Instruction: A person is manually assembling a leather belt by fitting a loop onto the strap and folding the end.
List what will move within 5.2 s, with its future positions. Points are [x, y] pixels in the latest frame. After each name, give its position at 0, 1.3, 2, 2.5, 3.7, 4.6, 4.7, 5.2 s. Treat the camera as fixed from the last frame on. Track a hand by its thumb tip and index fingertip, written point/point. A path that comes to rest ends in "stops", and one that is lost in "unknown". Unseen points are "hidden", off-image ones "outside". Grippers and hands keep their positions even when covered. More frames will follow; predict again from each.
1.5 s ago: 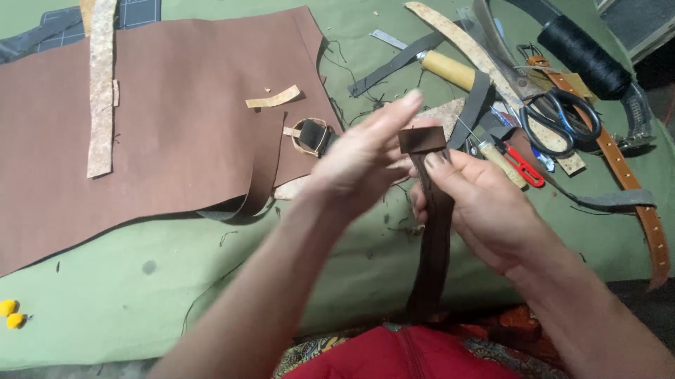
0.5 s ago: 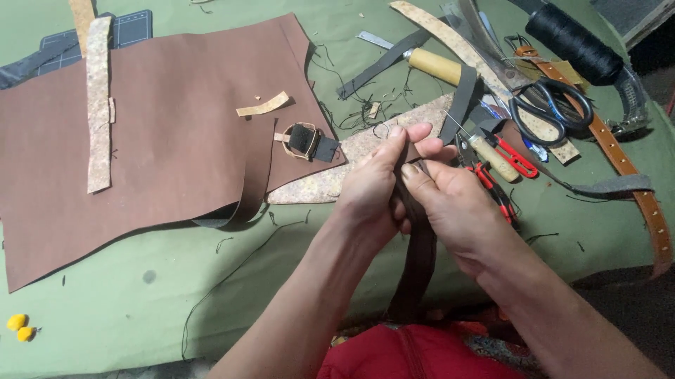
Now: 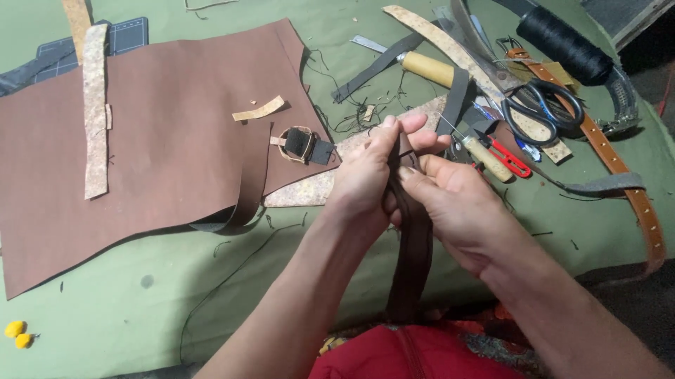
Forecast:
dark brown leather strap: [416, 232] [405, 236] [402, 234] [402, 236] [407, 244] stops
brown leather keeper loop: [406, 145] [383, 150] [389, 152] [388, 158] [391, 170] [385, 176] stops
left hand: [394, 116]/[425, 119] [363, 170]/[372, 154] [375, 154]/[373, 151] [374, 158]/[371, 158] [380, 178]/[378, 172] [372, 176]/[371, 182] [373, 174]/[373, 180] [372, 185]/[372, 185]
right hand: [398, 169]/[391, 181] [401, 166]/[394, 135] [401, 167]/[389, 145] [398, 171]/[389, 152] [398, 176]/[400, 157] [392, 182]/[401, 170] stops

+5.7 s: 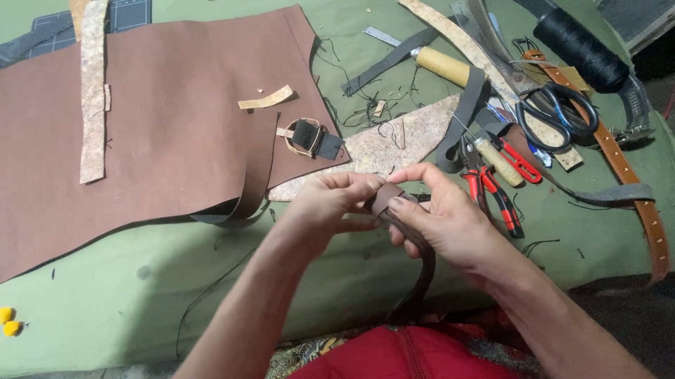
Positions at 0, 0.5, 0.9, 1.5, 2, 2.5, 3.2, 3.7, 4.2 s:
dark brown leather strap: [425, 253] [423, 260] [426, 258] [417, 226] [413, 222] [398, 212] [428, 191] [403, 199] [383, 219]
brown leather keeper loop: [386, 198] [372, 211] [380, 209] [383, 151] [374, 145] [363, 121] [449, 51] [468, 74] [462, 94]
left hand: [380, 185]/[384, 192] [376, 199]/[370, 201] [384, 192]/[378, 202] [378, 120]/[378, 139] [383, 104]/[374, 137] [366, 91]/[365, 116] [454, 77]/[468, 46] [465, 94]/[482, 79] [443, 115]/[471, 106]
right hand: [390, 201]/[390, 179] [380, 215]/[377, 195] [385, 195]/[393, 188] [398, 142]/[392, 139] [394, 147]/[395, 145] [380, 170]/[374, 171] [451, 104]/[444, 126] [507, 41]/[498, 48] [485, 83]/[490, 81]

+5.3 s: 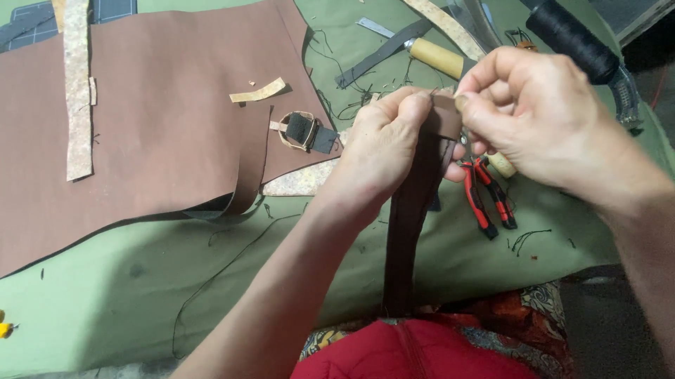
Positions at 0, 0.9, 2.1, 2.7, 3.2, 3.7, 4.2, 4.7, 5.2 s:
dark brown leather strap: [409, 205] [423, 206] [438, 214] [437, 213] [443, 209] [453, 229] [452, 234] [456, 240] [457, 238]
brown leather keeper loop: [442, 118] [440, 114] [435, 125] [428, 126] [427, 122] [417, 176] [418, 180] [423, 187] [427, 181]
left hand: [428, 101]/[459, 112] [415, 114]/[417, 137] [425, 114]/[396, 120] [419, 113]/[412, 118] [415, 95]/[410, 100] [420, 149]/[417, 165] [310, 145]/[291, 141] [312, 147]/[275, 137] [303, 138]/[298, 135]
right hand: [461, 103]/[459, 108] [429, 123]/[412, 106] [408, 136]/[420, 147] [423, 143]/[418, 136] [430, 136]/[422, 148] [428, 176]/[420, 190] [424, 182]/[420, 195] [430, 187]/[423, 204] [435, 183]/[428, 200]

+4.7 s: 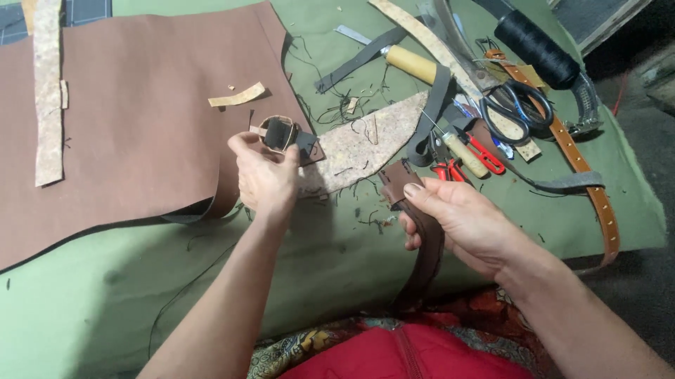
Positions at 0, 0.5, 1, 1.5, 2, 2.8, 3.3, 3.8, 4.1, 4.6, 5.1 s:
dark brown leather strap: [431, 237] [432, 235] [396, 202] [401, 202] [400, 200] [401, 201] [398, 203] [398, 200] [397, 201] [392, 200] [389, 201]
brown leather keeper loop: [400, 186] [402, 180] [344, 98] [345, 104] [348, 108] [352, 119] [350, 129] [353, 124] [352, 124] [352, 110] [360, 114]
tan mock-up buckle with leather tab: [280, 135] [283, 126] [275, 48] [310, 66] [323, 63] [329, 77] [327, 83] [323, 74] [321, 69] [326, 53] [339, 59]
left hand: [291, 149]/[254, 140] [282, 141]/[277, 138] [256, 72]/[243, 72] [290, 83]/[273, 86] [304, 79]/[282, 83] [273, 59]/[296, 83] [313, 87]/[302, 103] [337, 99]/[313, 109] [337, 99]/[315, 104] [329, 83]/[260, 45] [339, 93]/[341, 114]
right hand: [406, 187]/[400, 203] [410, 182]/[404, 199] [351, 97]/[345, 124] [357, 102]/[356, 124] [362, 107]/[349, 83] [363, 116]/[354, 101] [361, 127]/[345, 121] [359, 124]/[349, 125] [361, 120]/[342, 115] [365, 99]/[351, 105] [371, 90]/[365, 96]

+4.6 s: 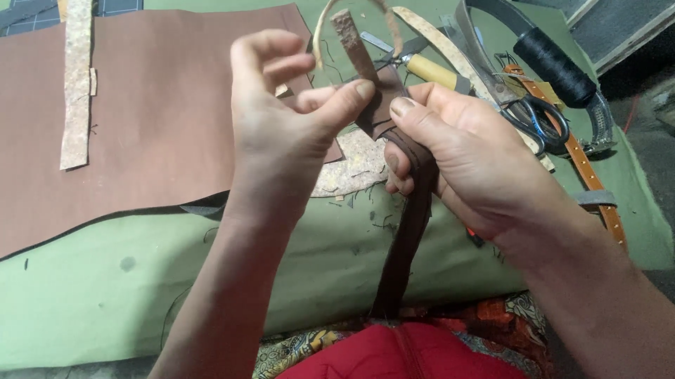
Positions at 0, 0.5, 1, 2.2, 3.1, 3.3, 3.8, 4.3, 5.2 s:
dark brown leather strap: [416, 205] [410, 206] [407, 207] [398, 209] [377, 209] [370, 208] [355, 208] [364, 214] [363, 202]
brown leather keeper loop: [382, 115] [387, 119] [387, 124] [377, 129] [384, 130] [375, 130] [362, 131] [384, 135] [377, 113]
tan mock-up buckle with leather tab: [361, 58] [371, 65] [365, 69] [354, 70] [399, 66] [398, 64] [378, 67] [402, 82] [390, 57]
left hand: [365, 88]/[300, 47] [370, 97]/[370, 119] [373, 102]/[372, 128] [362, 105]/[363, 135] [378, 112]/[383, 132] [371, 108]/[377, 127] [351, 117]/[359, 132] [376, 131]/[367, 157] [369, 108]/[369, 133]
right hand: [394, 105]/[378, 110] [399, 97]/[391, 102] [395, 106]/[399, 107] [384, 114]/[391, 111] [407, 100]/[384, 102] [407, 109]/[427, 78] [362, 172]/[345, 106] [421, 61]/[436, 34] [395, 86]/[402, 81]

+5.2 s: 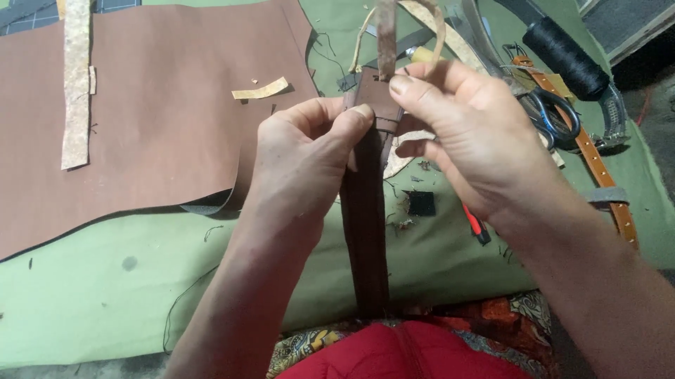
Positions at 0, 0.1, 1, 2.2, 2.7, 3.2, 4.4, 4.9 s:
dark brown leather strap: [364, 205] [361, 208] [365, 203] [365, 202] [361, 202] [370, 203] [374, 208] [381, 209]
brown leather keeper loop: [378, 114] [376, 121] [395, 113] [394, 108] [393, 105] [401, 110] [406, 122] [410, 125]
tan mock-up buckle with leather tab: [390, 55] [392, 62] [423, 47] [433, 44] [435, 42] [433, 51] [439, 58] [429, 62]
left hand: [369, 108]/[369, 135] [369, 116]/[369, 138] [389, 116]/[390, 102] [406, 113]/[395, 98] [398, 112]/[387, 96] [377, 99]/[397, 96] [382, 123]/[407, 110] [392, 130]/[414, 110]
right hand: [396, 84]/[404, 79] [393, 90]/[400, 68] [405, 67]/[385, 73] [414, 79]/[433, 79] [426, 57]/[440, 77] [416, 77]/[430, 89] [419, 91]/[416, 94] [419, 87]/[434, 99]

